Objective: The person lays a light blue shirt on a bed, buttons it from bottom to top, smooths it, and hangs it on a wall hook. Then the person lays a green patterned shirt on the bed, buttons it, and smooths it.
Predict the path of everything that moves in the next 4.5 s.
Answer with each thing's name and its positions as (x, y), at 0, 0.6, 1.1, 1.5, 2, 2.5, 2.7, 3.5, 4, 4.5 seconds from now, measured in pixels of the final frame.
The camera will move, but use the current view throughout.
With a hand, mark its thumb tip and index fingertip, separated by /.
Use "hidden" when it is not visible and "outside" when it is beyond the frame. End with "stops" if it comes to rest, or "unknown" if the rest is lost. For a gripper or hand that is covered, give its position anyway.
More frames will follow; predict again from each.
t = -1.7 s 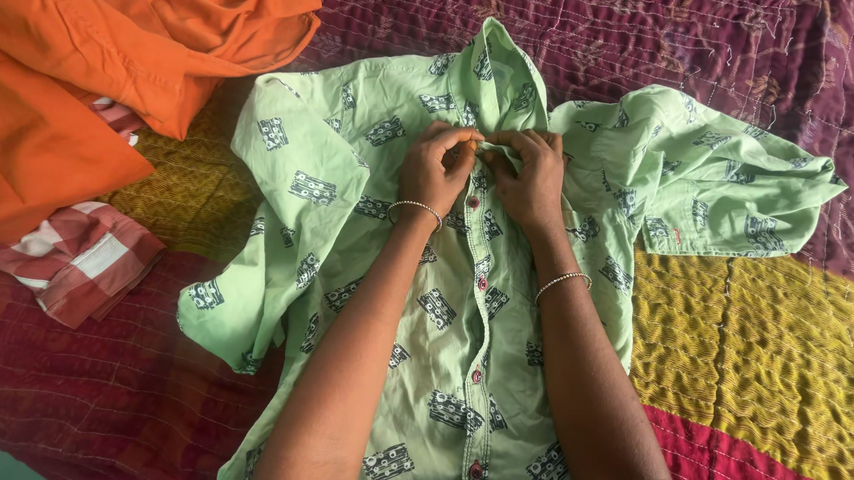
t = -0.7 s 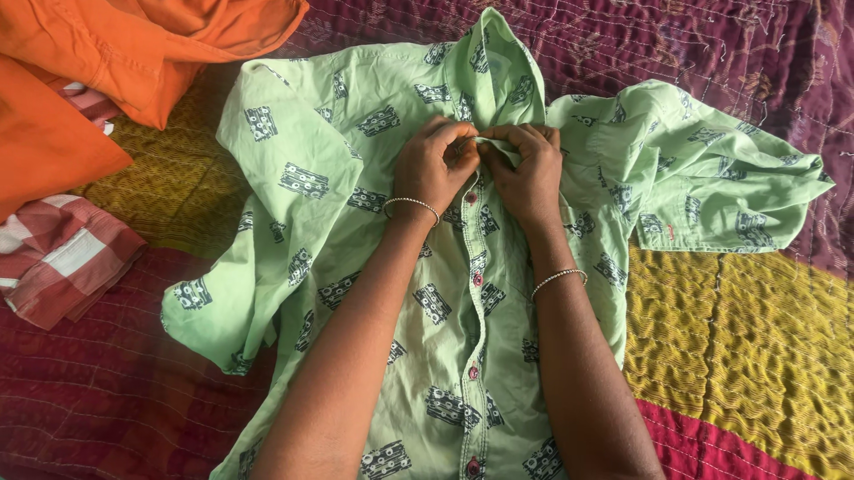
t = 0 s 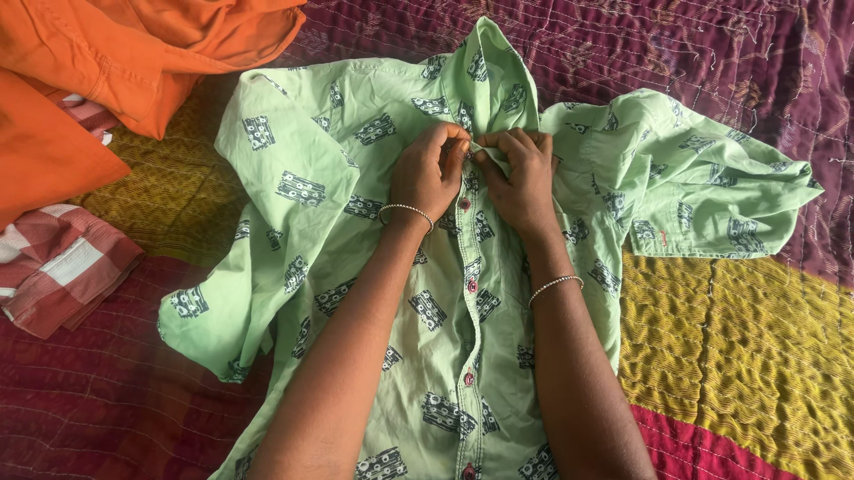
green patterned shirt: (470, 329) (471, 327) (483, 329) (491, 326) (490, 320) (494, 323) (498, 311) (510, 208) (527, 239) (527, 276)
left hand: (468, 142)/(463, 135) (478, 153)/(473, 137) (475, 124)/(474, 102) (472, 84)/(494, 55) (504, 96)/(504, 81) (468, 83)/(446, 57) (370, 92)/(345, 70) outside (503, 156)/(479, 101) (391, 229)/(336, 174)
right hand: (478, 158)/(483, 141) (488, 148)/(492, 142) (549, 123)/(579, 116) (524, 142)/(550, 106) (474, 163)/(502, 110) (548, 151)/(574, 115) (635, 129)/(679, 103) (825, 149)/outside (558, 178)/(589, 131) (656, 305)/(683, 300)

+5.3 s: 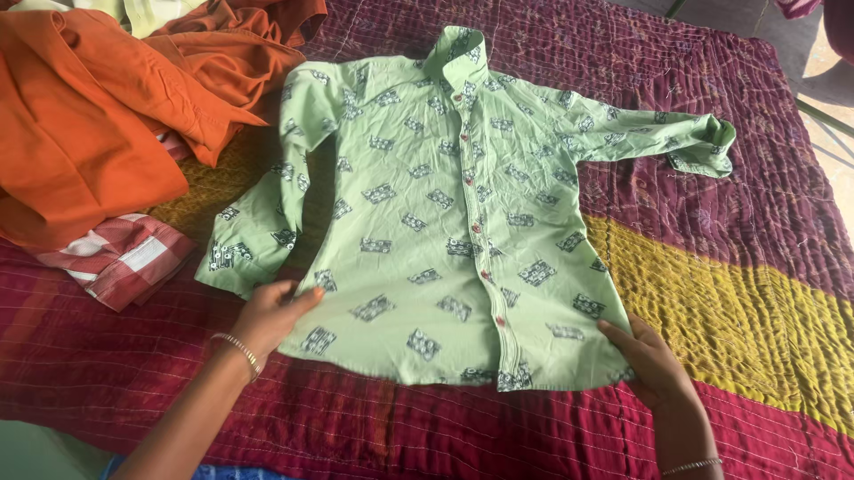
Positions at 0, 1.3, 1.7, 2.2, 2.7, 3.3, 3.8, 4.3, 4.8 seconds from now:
left hand: (323, 294)/(320, 305) (453, 150)/(440, 115) (409, 103)/(381, 76) (431, 82)/(413, 56) (352, 59)/(313, 35) (403, 173)/(372, 140) (429, 242)/(388, 193) (551, 272)/(547, 236) (563, 282)/(550, 236)
right hand: (604, 324)/(592, 317) (469, 126)/(478, 102) (496, 91)/(508, 73) (445, 73)/(460, 49) (486, 60)/(510, 41) (536, 181)/(558, 155) (563, 267)/(596, 237) (641, 282)/(611, 294) (643, 319)/(651, 331)

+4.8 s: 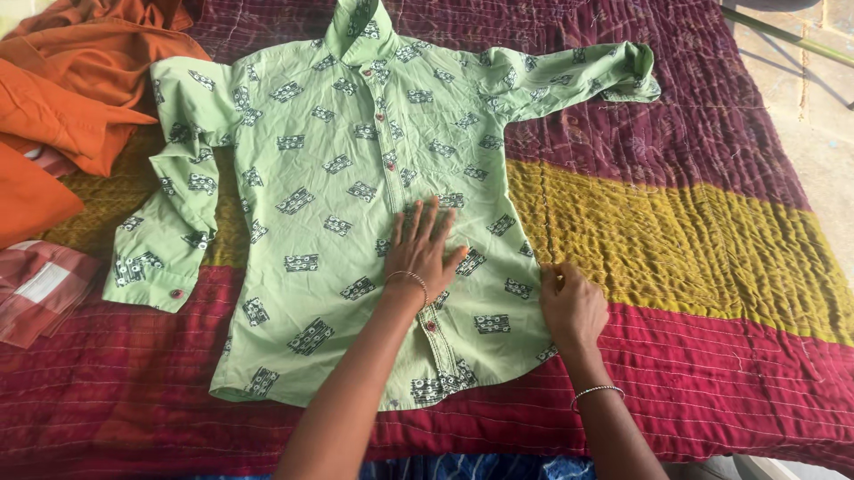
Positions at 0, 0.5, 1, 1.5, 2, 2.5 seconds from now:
left hand: (466, 246)/(450, 205) (366, 258)/(325, 220) (351, 257)/(301, 219) (337, 176)/(297, 145) (356, 113)/(333, 85) (329, 76)/(298, 64)
right hand: (542, 267)/(554, 276) (425, 282)/(432, 241) (475, 248)/(507, 211) (437, 175)/(459, 144) (371, 124)/(380, 91) (374, 68)/(394, 44)

